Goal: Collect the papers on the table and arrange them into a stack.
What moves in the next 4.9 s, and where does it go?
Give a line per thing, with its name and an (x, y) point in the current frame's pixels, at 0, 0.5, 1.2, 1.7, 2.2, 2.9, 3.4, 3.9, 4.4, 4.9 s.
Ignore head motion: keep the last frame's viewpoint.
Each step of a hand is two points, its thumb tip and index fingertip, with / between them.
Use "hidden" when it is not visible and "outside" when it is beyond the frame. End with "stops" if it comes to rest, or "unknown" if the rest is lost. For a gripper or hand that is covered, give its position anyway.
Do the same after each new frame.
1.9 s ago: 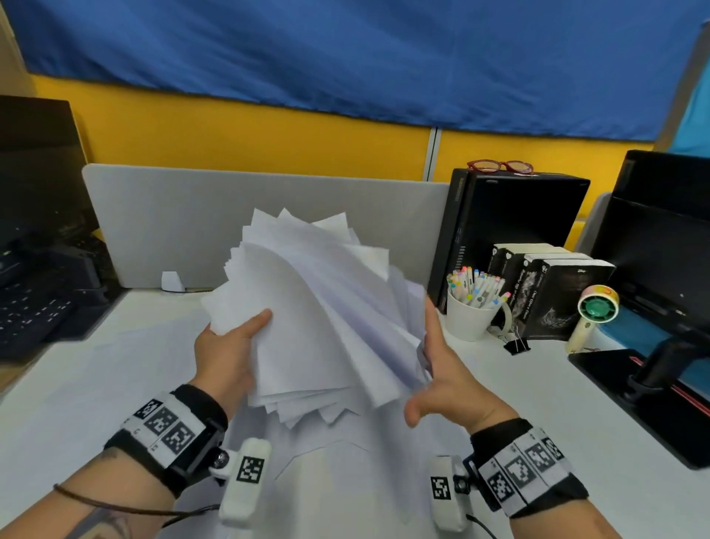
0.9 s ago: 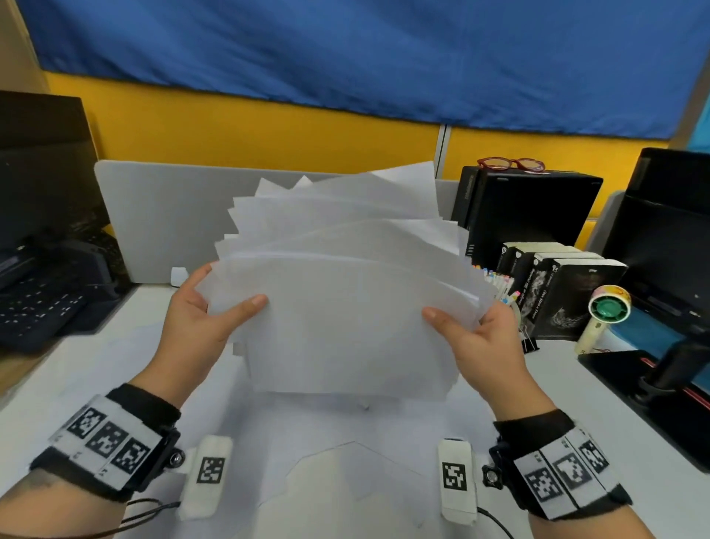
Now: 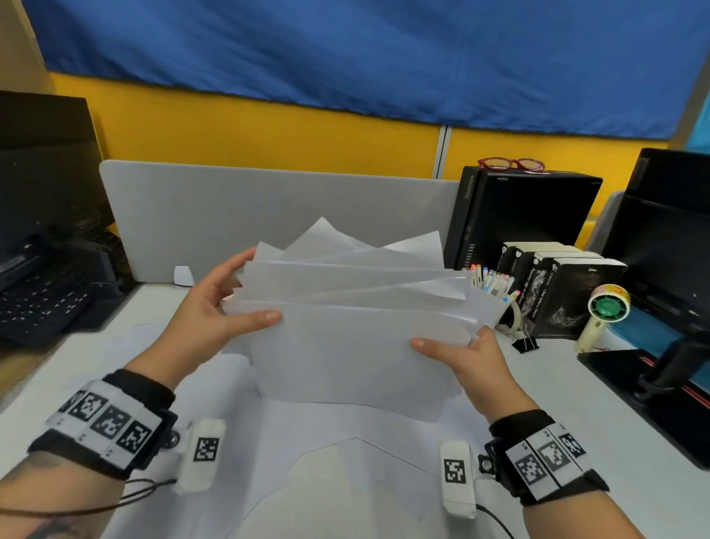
stack of white paper: (357, 328) (371, 332) (349, 330) (353, 311) (357, 324) (351, 325) (357, 327) (364, 322) (364, 327) (363, 298)
left hand: (281, 317)/(267, 262) (424, 243)/(420, 222) (271, 266)/(246, 237) (290, 360)/(282, 311) (299, 338)/(286, 295) (299, 340)/(294, 296) (306, 312)/(294, 265) (308, 325)/(284, 276) (312, 328)/(283, 290) (295, 309)/(282, 276)
right hand: (415, 342)/(429, 318) (421, 338)/(427, 314) (426, 341)/(427, 318) (445, 332)/(446, 306) (420, 342)/(429, 315) (419, 363)/(422, 330) (423, 331)/(432, 306) (422, 325)/(432, 301) (422, 336)/(430, 310) (436, 314)/(449, 284)

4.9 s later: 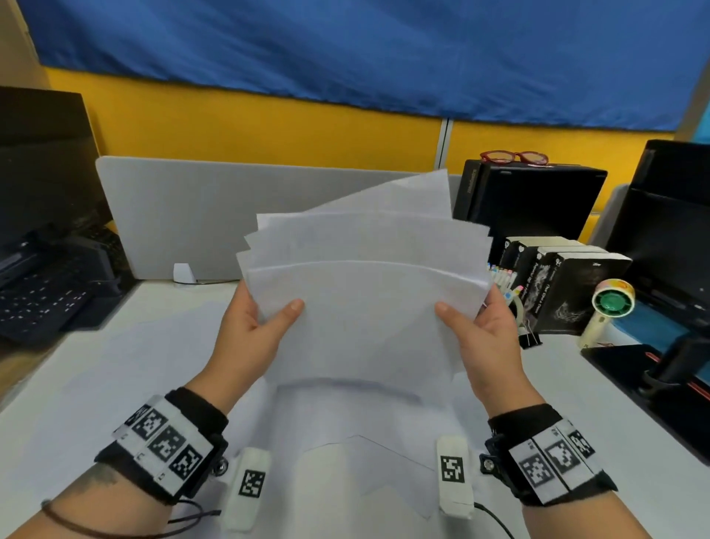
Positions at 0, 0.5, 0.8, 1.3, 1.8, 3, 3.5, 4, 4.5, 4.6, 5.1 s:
stack of white paper: (364, 295) (360, 331) (365, 314) (360, 319) (355, 324) (357, 337) (366, 325) (367, 339) (366, 338) (355, 344) (326, 371)
left hand: (295, 306)/(281, 273) (304, 331)/(285, 295) (302, 315)/(287, 283) (297, 319)/(292, 290) (295, 330)/(296, 308) (299, 318)/(305, 308) (299, 314)/(297, 288) (308, 334)/(298, 308) (281, 314)/(286, 324) (307, 333)/(310, 345) (282, 386)/(284, 376)
right hand: (438, 311)/(452, 280) (421, 329)/(438, 301) (432, 318)/(446, 293) (423, 344)/(429, 318) (403, 246)/(432, 168) (460, 339)/(440, 317) (434, 319)/(439, 291) (432, 348)/(437, 319) (405, 353)/(396, 348) (376, 371)/(368, 359) (415, 457)/(411, 424)

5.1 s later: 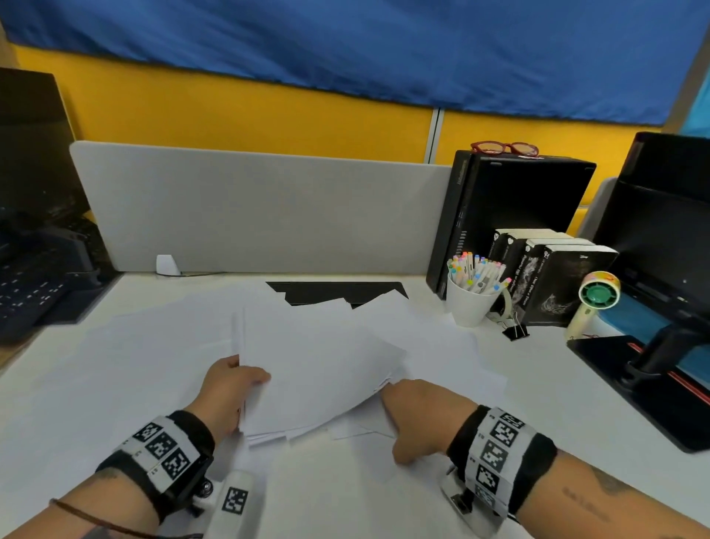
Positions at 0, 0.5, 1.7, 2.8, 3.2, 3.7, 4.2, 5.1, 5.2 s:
stack of white paper: (313, 365) (274, 360) (311, 387) (312, 425) (299, 411) (307, 418) (312, 411) (340, 335) (344, 329)
bunch of loose white sheets: (427, 350) (395, 358) (418, 361) (340, 273) (337, 393) (353, 383) hidden hidden hidden
left hand: (268, 379)/(270, 369) (219, 366)/(182, 342) (251, 389)/(253, 379) (248, 393)/(257, 381) (244, 354)/(249, 375) (262, 378)/(263, 381) (275, 403)/(267, 380) (288, 336)/(276, 290) (295, 340)/(294, 292)
right hand: (402, 449)/(399, 417) (442, 370)/(432, 370) (441, 346)/(468, 341) (421, 228)/(424, 212) (392, 318)/(390, 313) (440, 318)/(443, 311) (382, 381)/(410, 329) (406, 361)/(406, 339) (409, 358)/(407, 337)

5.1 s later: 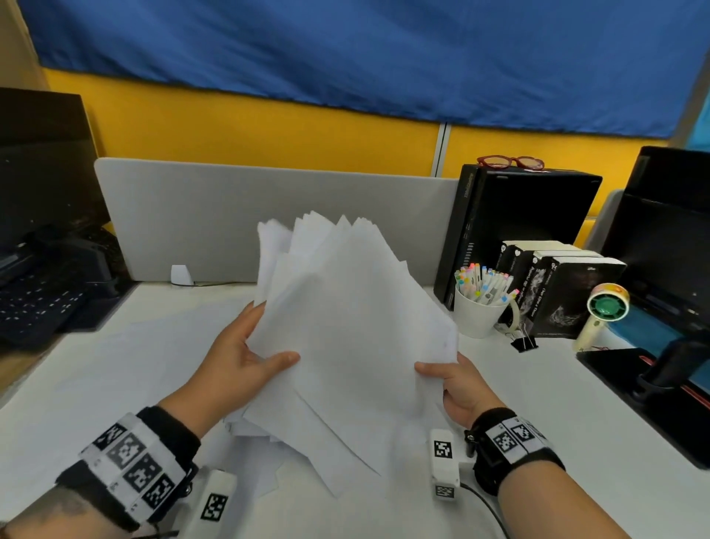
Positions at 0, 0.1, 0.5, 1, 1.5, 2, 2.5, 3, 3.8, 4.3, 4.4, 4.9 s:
stack of white paper: (349, 345) (354, 339) (357, 325) (339, 329) (316, 371) (346, 387) (346, 308) (338, 308) (356, 265) (351, 344) (353, 318) (354, 315)
left hand: (300, 345)/(289, 300) (308, 349)/(307, 302) (297, 337)/(300, 316) (271, 333)/(266, 316) (276, 364)/(283, 354) (218, 319)/(263, 337) (278, 332)/(271, 303) (266, 322)/(262, 303) (262, 277)/(267, 268) (282, 318)/(262, 285) (277, 301)/(260, 270) (296, 337)/(291, 307)
right hand: (415, 371)/(415, 349) (417, 368)/(415, 347) (418, 354)/(418, 327) (488, 310)/(427, 321) (385, 346)/(369, 397) (414, 376)/(413, 354) (440, 338)/(439, 308) (444, 354)/(440, 336) (432, 302)/(435, 281) (419, 326)/(420, 310) (426, 297)/(422, 283) (424, 306)/(431, 277)

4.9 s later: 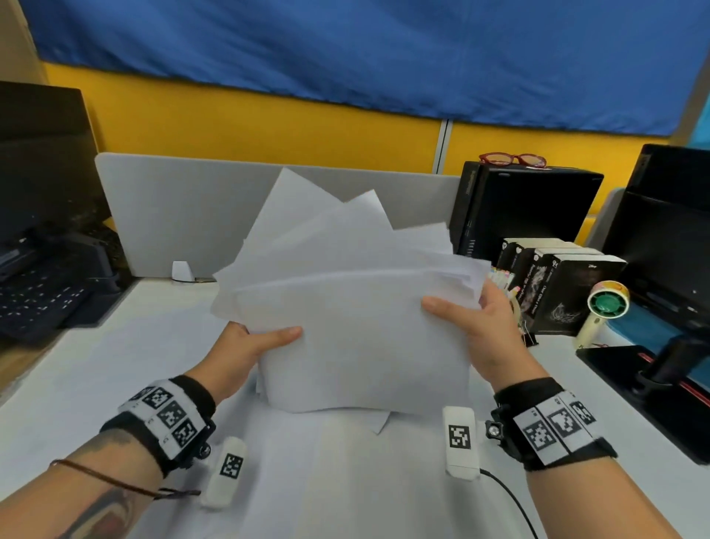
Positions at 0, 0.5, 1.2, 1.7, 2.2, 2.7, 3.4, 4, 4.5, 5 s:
stack of white paper: (357, 311) (359, 283) (355, 284) (357, 311) (363, 330) (364, 309) (361, 320) (361, 321) (346, 332) (350, 326)
left hand: (299, 332)/(294, 303) (301, 296)/(300, 278) (283, 277)/(276, 258) (293, 322)/(290, 299) (313, 321)/(306, 301) (324, 323)/(313, 294) (314, 301)/(311, 263) (311, 339)/(302, 311) (309, 343)/(305, 313) (305, 341)/(304, 315)
right hand: (427, 303)/(434, 273) (416, 302)/(430, 268) (426, 294)/(431, 278) (449, 338)/(447, 319) (492, 265)/(464, 253) (417, 330)/(429, 301) (422, 328)/(429, 292) (437, 298)/(447, 268) (348, 243)/(335, 213) (419, 154)/(429, 154)

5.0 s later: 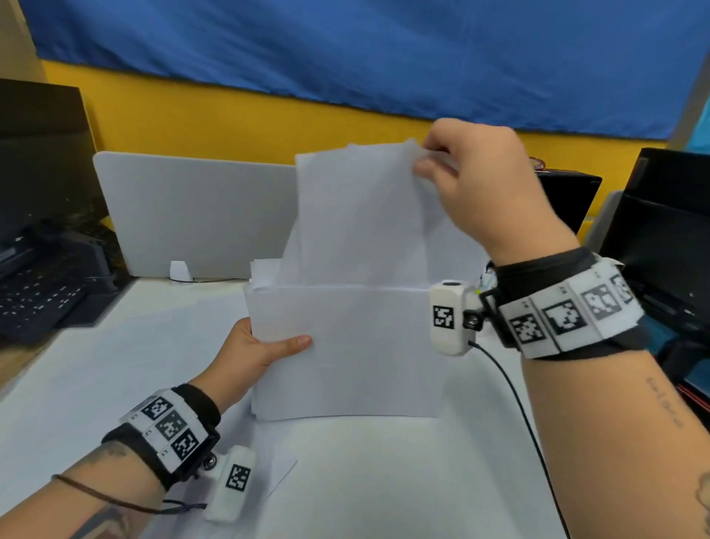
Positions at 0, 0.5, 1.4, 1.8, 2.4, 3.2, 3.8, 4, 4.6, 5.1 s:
stack of white paper: (349, 328) (362, 323) (372, 320) (372, 335) (372, 325) (348, 351) (353, 342) (362, 339) (370, 361) (384, 340)
left hand: (304, 342)/(304, 316) (304, 343)/(303, 314) (312, 312)/(306, 293) (318, 339)/(306, 308) (312, 308)/(310, 288) (305, 321)/(304, 304) (317, 338)/(315, 322) (328, 330)/(321, 315) (305, 320)/(304, 313) (309, 310)/(305, 300)
right hand: (421, 156)/(430, 156) (474, 258)/(476, 254) (439, 321)/(447, 296) (442, 351)/(452, 321) (453, 317)/(450, 297) (359, 265)/(355, 206) (371, 264)/(385, 266) (419, 240)/(437, 244) (493, 316)/(504, 327) (504, 342)/(504, 341)

